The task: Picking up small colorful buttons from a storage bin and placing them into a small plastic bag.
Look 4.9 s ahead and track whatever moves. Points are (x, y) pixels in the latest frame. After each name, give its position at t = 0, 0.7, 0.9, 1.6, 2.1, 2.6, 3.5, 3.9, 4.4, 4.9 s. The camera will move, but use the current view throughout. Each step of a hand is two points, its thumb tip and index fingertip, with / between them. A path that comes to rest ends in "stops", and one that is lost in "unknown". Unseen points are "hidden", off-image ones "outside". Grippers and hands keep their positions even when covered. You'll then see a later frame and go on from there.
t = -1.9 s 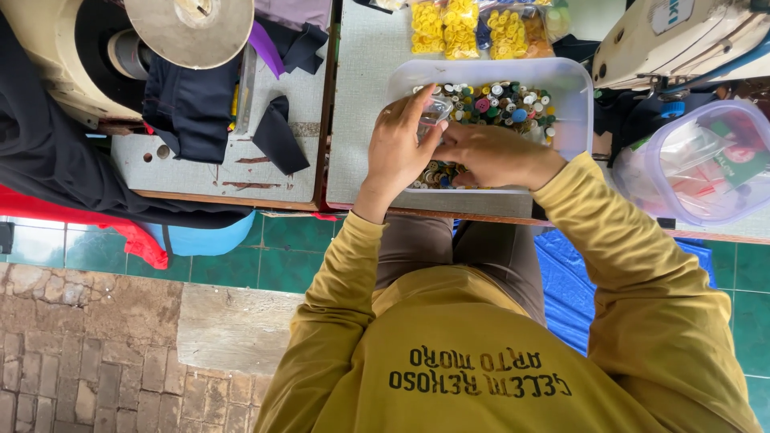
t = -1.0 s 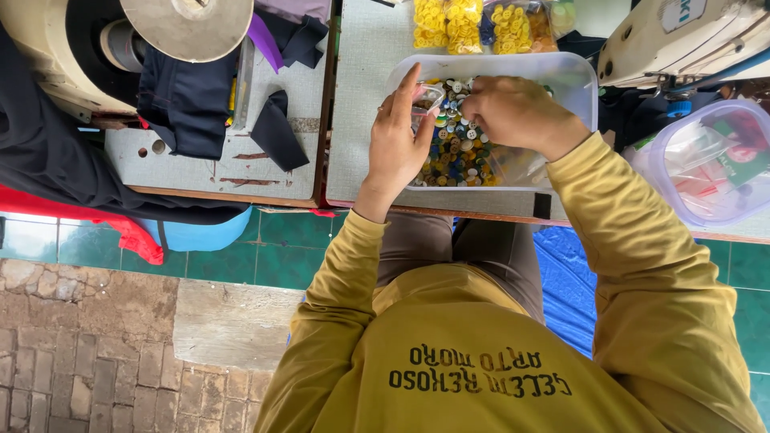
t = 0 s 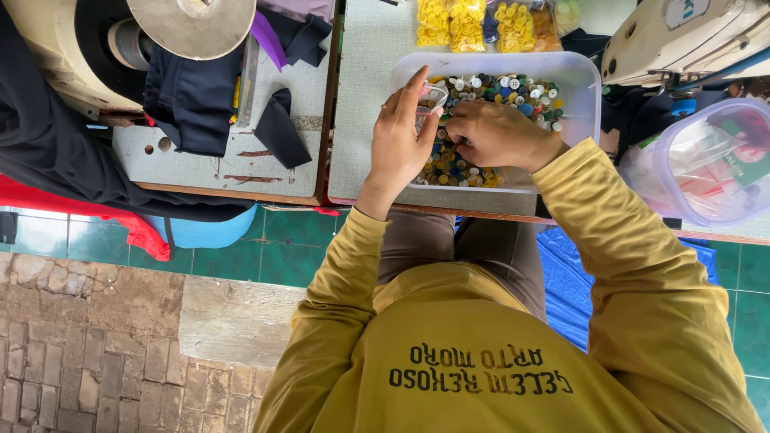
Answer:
right hand: (461, 144)/(465, 144) (462, 97)/(456, 81) (443, 102)/(439, 99) (437, 126)/(431, 130) (445, 139)/(427, 131) (448, 159)/(443, 160) (467, 96)/(465, 99) (475, 160)/(443, 153) (488, 76)/(474, 76) (467, 111)/(469, 103)

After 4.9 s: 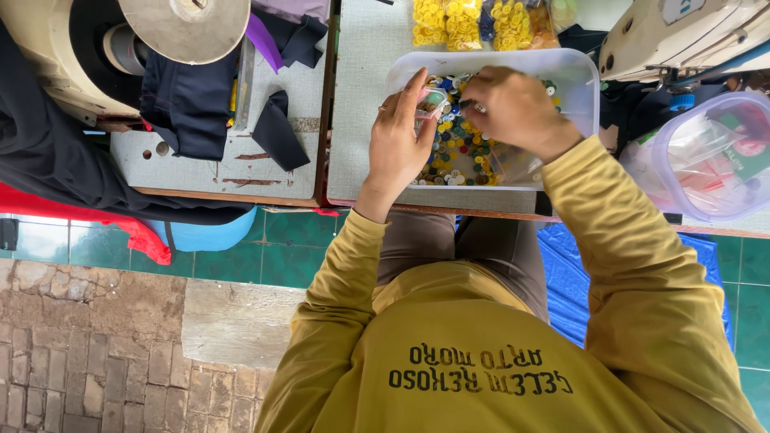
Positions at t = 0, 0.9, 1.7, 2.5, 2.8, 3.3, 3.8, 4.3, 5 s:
right hand: (462, 110)/(465, 102) (491, 107)/(492, 101) (465, 100)/(465, 98) (466, 98)/(459, 99) (469, 89)/(464, 89) (509, 91)/(502, 94) (502, 123)/(504, 124) (491, 101)/(480, 105) (463, 111)/(465, 111)

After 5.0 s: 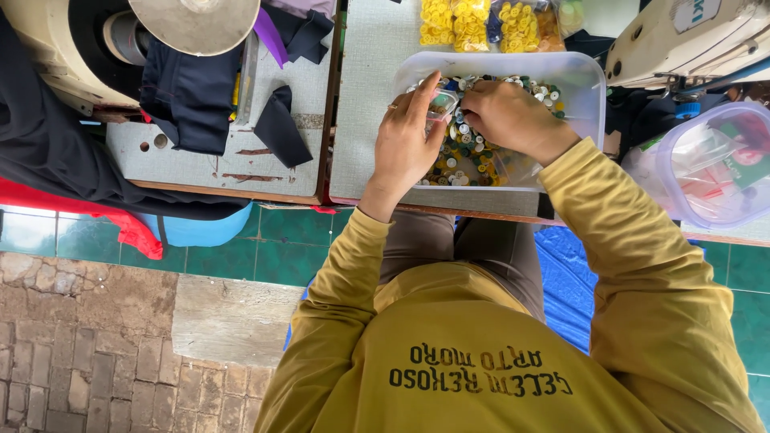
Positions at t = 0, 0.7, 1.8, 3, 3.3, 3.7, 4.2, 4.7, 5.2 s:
right hand: (468, 113)/(469, 113) (453, 94)/(451, 98) (481, 114)/(472, 111) (453, 92)/(450, 93) (488, 71)/(481, 77) (486, 82)/(491, 86) (454, 103)/(455, 97) (509, 116)/(514, 109) (500, 94)/(486, 98)

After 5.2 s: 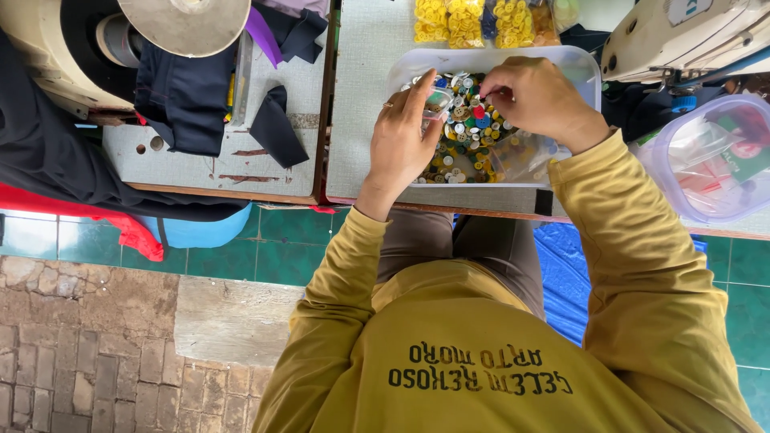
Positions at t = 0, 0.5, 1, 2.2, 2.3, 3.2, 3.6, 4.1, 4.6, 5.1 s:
right hand: (496, 91)/(482, 96) (463, 111)/(460, 117) (475, 105)/(464, 113) (504, 109)/(495, 111) (481, 113)/(472, 116) (484, 119)/(461, 107) (511, 144)/(512, 146) (494, 100)/(487, 94) (462, 92)/(454, 92) (468, 85)/(461, 86)

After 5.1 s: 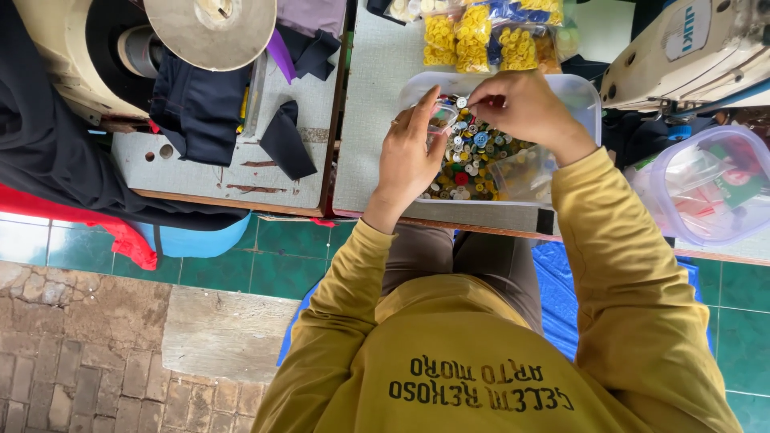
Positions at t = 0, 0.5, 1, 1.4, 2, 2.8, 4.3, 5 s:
right hand: (474, 107)/(467, 107) (486, 97)/(479, 102) (516, 118)/(513, 126) (497, 125)/(493, 125) (518, 106)/(504, 117) (464, 109)/(464, 114) (481, 120)/(474, 120) (478, 138)/(474, 136)

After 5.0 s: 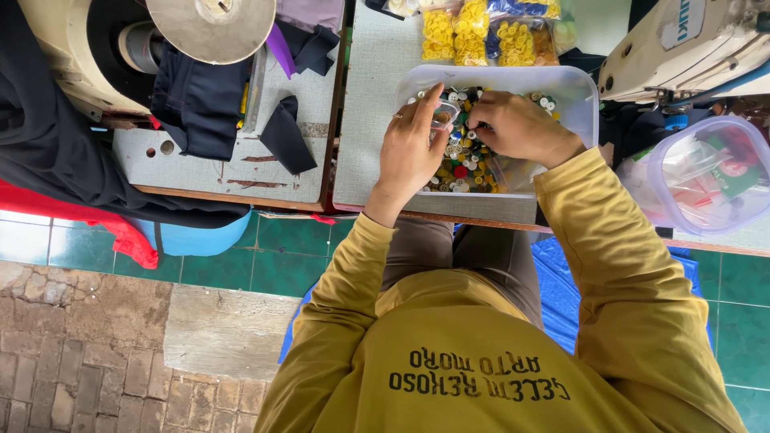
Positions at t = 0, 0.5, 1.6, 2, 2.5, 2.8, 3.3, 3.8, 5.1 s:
right hand: (478, 129)/(474, 127) (466, 102)/(470, 102) (531, 97)/(528, 100) (528, 86)/(527, 90) (532, 107)/(533, 108) (521, 101)/(512, 108) (455, 111)/(445, 113) (499, 102)/(494, 95) (460, 97)/(456, 102)

